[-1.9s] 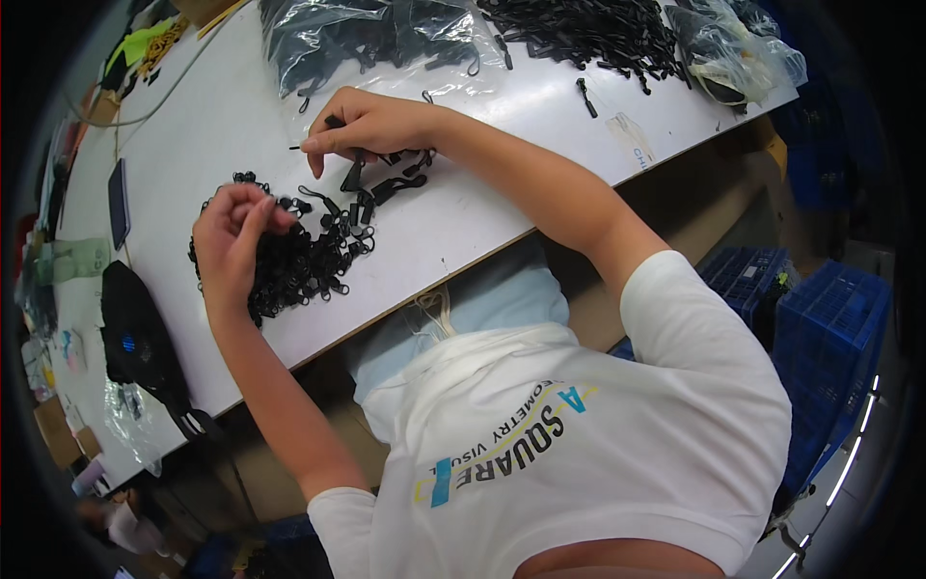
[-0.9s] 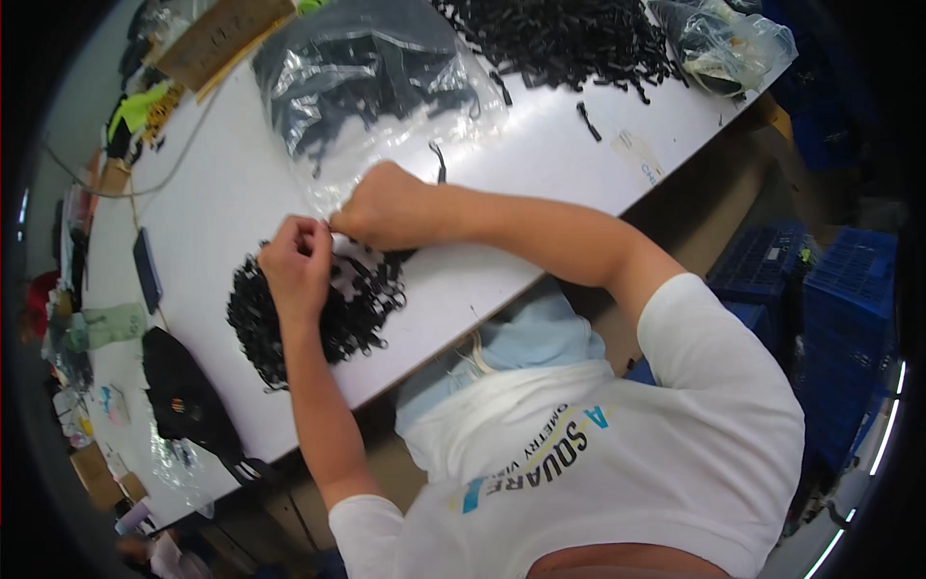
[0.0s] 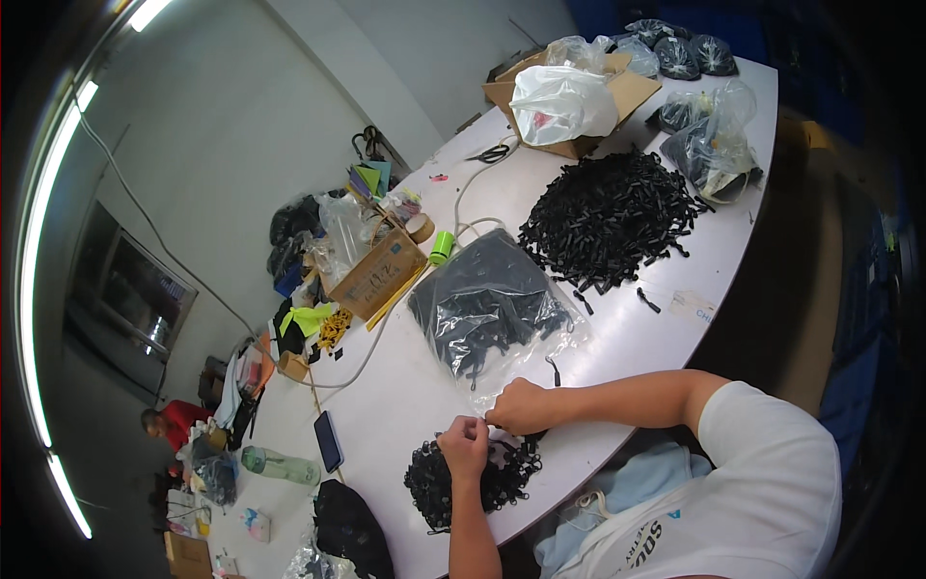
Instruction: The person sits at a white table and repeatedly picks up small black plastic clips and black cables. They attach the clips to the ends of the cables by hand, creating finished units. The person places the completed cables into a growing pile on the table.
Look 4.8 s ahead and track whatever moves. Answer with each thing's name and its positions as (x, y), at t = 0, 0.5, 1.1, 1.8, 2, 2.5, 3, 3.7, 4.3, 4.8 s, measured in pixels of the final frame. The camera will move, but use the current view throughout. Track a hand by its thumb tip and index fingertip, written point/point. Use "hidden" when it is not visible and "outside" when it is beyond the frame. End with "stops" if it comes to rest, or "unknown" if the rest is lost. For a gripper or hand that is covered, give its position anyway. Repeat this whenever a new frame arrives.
right hand: (508, 426)/(498, 418) (485, 424)/(496, 412) (493, 432)/(503, 420) (491, 436)/(501, 423) (490, 430)/(499, 418) (503, 428)/(511, 418) (509, 425)/(509, 417) (515, 418)/(514, 412) (489, 434)/(500, 424) (502, 431)/(511, 423)

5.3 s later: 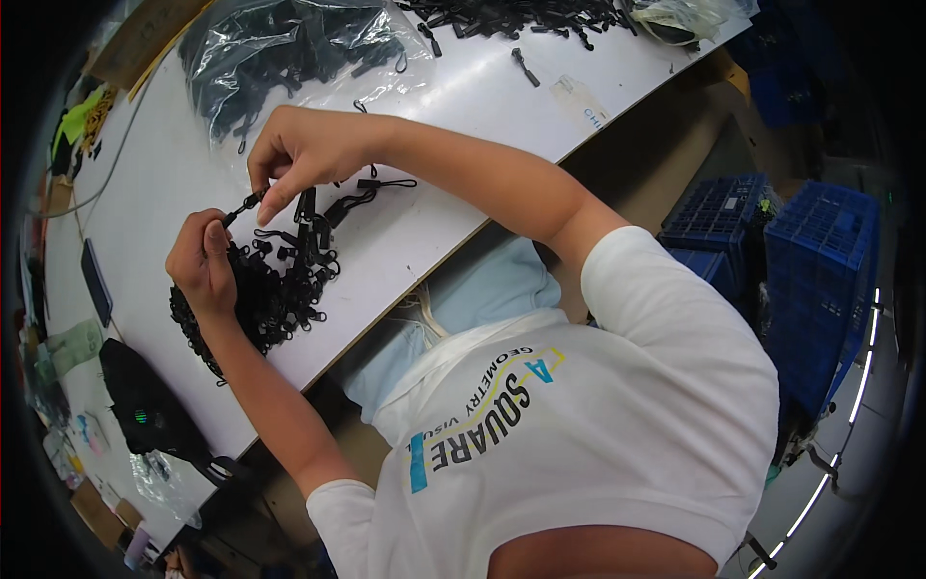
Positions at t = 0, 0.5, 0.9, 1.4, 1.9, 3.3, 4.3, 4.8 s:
black cord with pull tab: (249, 203) (378, 45) hidden hidden hidden hidden hidden hidden
black cord with pull tab: hidden hidden (276, 142) (242, 183) (262, 185) (281, 149) (273, 153) (287, 161)
left hand: (213, 213)/(219, 220) (217, 213)/(223, 213) (218, 216)/(226, 215) (246, 210)/(249, 213) (233, 208)/(235, 210) (288, 219)/(276, 212) (281, 213)/(274, 206) (301, 216)/(286, 201)
right hand: (267, 227)/(273, 204) outside (271, 123)/(263, 128) (237, 198)/(239, 191) (268, 213)/(281, 200) (258, 177)/(259, 167) (265, 169)/(273, 163) (281, 176)/(283, 166)

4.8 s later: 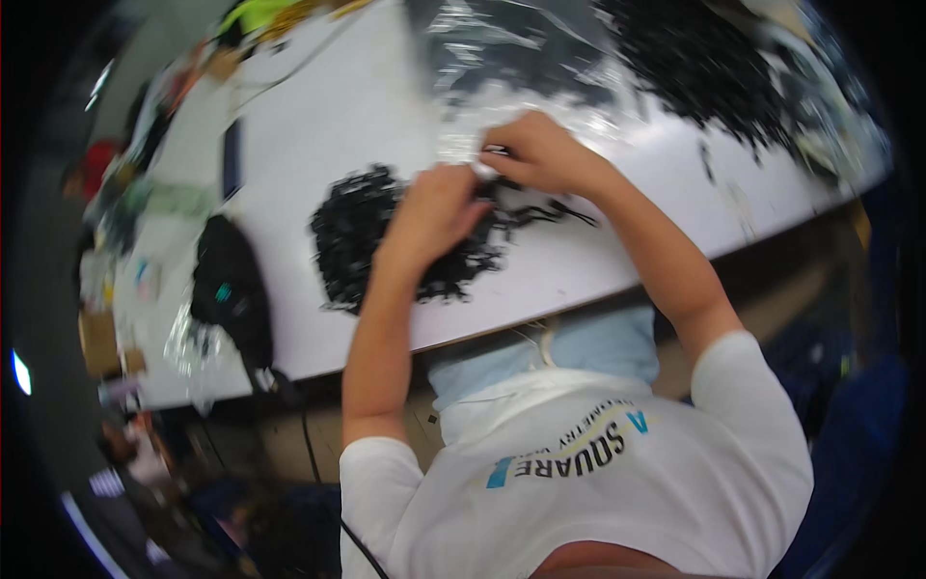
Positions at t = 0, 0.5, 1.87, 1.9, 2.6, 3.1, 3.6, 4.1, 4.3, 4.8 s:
black cord with pull tab: (495, 149) (504, 152) (478, 180) (481, 184) (483, 158) (482, 174) (470, 161) (479, 168) (487, 175) (484, 167)
left hand: (480, 202)/(474, 183) (481, 188)/(476, 183) (443, 191)/(456, 177) (449, 194)/(464, 178) (474, 162)/(478, 178) (461, 168)/(463, 178) (425, 153)/(428, 158) (446, 159)/(454, 150) (459, 165)/(461, 158) (450, 168)/(455, 159)
right hand: (485, 159)/(487, 152) (496, 159)/(494, 155) (496, 190)/(495, 189) (500, 190)/(500, 189) (482, 171)/(490, 164) (476, 187)/(496, 176) (463, 177)/(470, 161) (464, 186)/(477, 173) (473, 191)/(483, 179) (470, 180)/(483, 171)

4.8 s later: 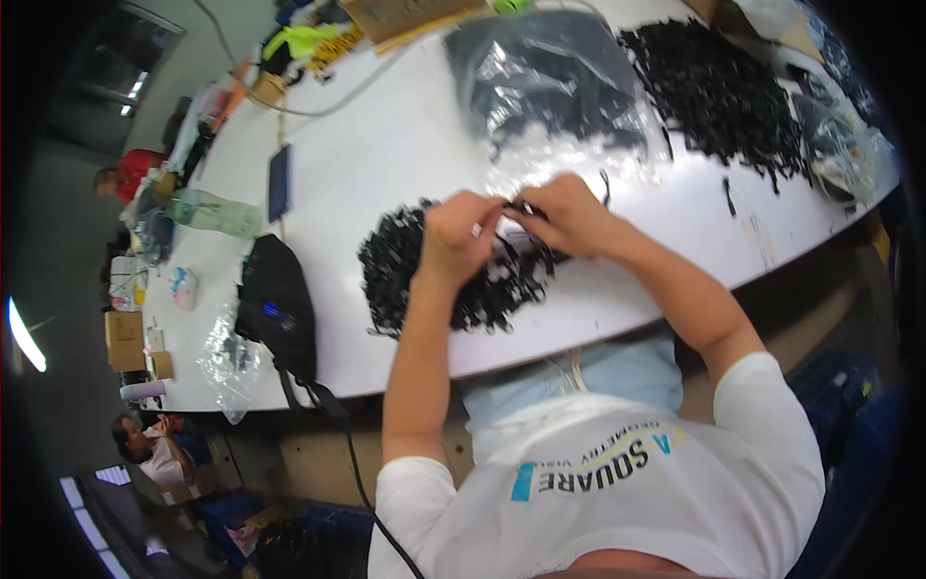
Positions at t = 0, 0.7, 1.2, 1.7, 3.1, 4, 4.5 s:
black cord with pull tab: (524, 208) (511, 208) (524, 216) (517, 231) hidden hidden hidden
small black plastic clip: (508, 207) (499, 204) (500, 215) (501, 226) hidden hidden hidden
black cord with pull tab: hidden hidden hidden hidden (544, 177) (526, 190) (523, 201)
small black plastic clip: hidden hidden hidden hidden (436, 226) (462, 236) (487, 210)
left hand: (492, 209)/(497, 201) (489, 202)/(486, 202) (484, 205)/(475, 204) (494, 220)/(483, 225) (454, 224)/(435, 219) (476, 237)/(468, 233) (480, 205)/(478, 204)
right hand: (511, 220)/(522, 212) (510, 219)/(526, 211) (505, 232)/(517, 229) (517, 239)/(534, 231) (520, 174)/(535, 181) (519, 194)/(532, 193) (521, 208)/(534, 201)

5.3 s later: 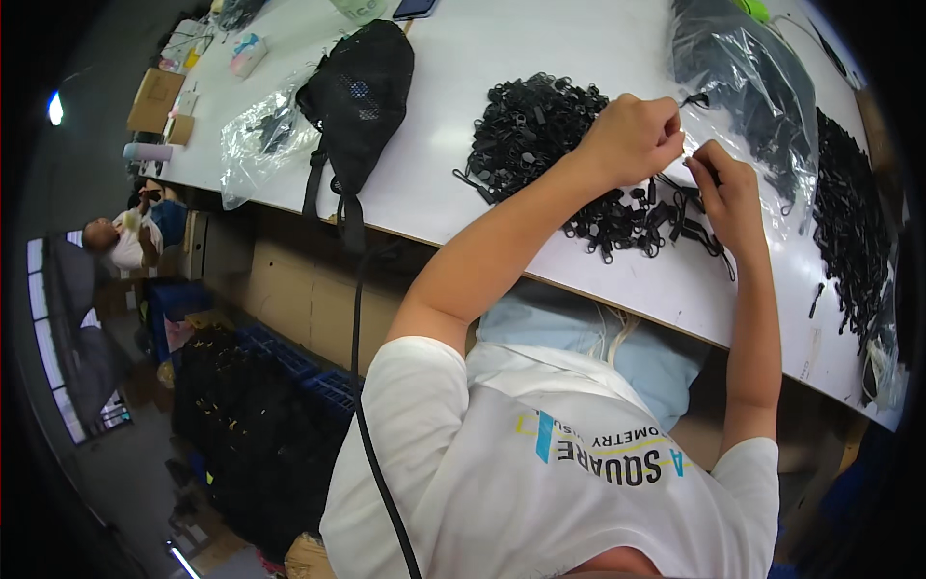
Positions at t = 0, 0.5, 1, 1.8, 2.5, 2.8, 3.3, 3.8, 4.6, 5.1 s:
left hand: (678, 135)/(668, 133) (691, 135)/(684, 133) (687, 131)/(679, 124) (688, 149)/(677, 144) (682, 129)/(669, 140) (688, 139)/(694, 136) (671, 148)/(684, 138) (681, 148)/(679, 139) (696, 148)/(688, 145) (677, 143)/(651, 137)

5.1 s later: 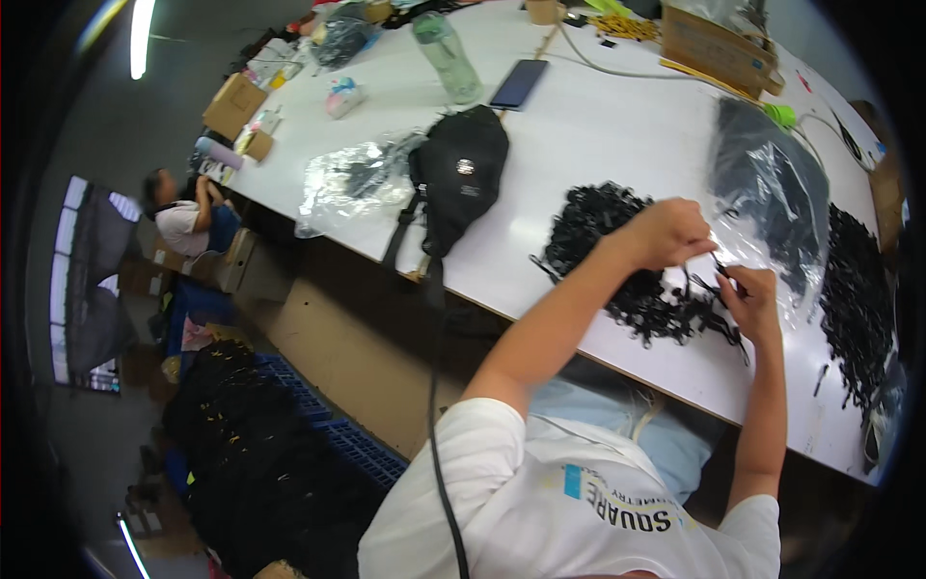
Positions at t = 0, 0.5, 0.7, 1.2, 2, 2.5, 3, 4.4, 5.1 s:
black cord with pull tab: hidden hidden hidden hidden (732, 238) (730, 239) hidden (727, 274) (716, 287)
small black plastic clip: hidden hidden hidden hidden hidden hidden hidden (685, 265) (708, 279)
left hand: (712, 250)/(692, 245) (717, 250)/(703, 237) (679, 220)/(685, 214) (694, 219)/(688, 216) (735, 256)/(728, 234) (719, 222)/(713, 217) (725, 257)/(710, 245) (681, 261)/(684, 254) (703, 279)/(712, 273)
right hand: (721, 279)/(726, 277) (741, 284)/(753, 277) (759, 292)/(779, 287) (833, 297)/(825, 296) (759, 177)/(744, 176) (740, 202)/(733, 183) (764, 211)/(748, 198) (716, 275)/(713, 267) (720, 296)/(717, 284)

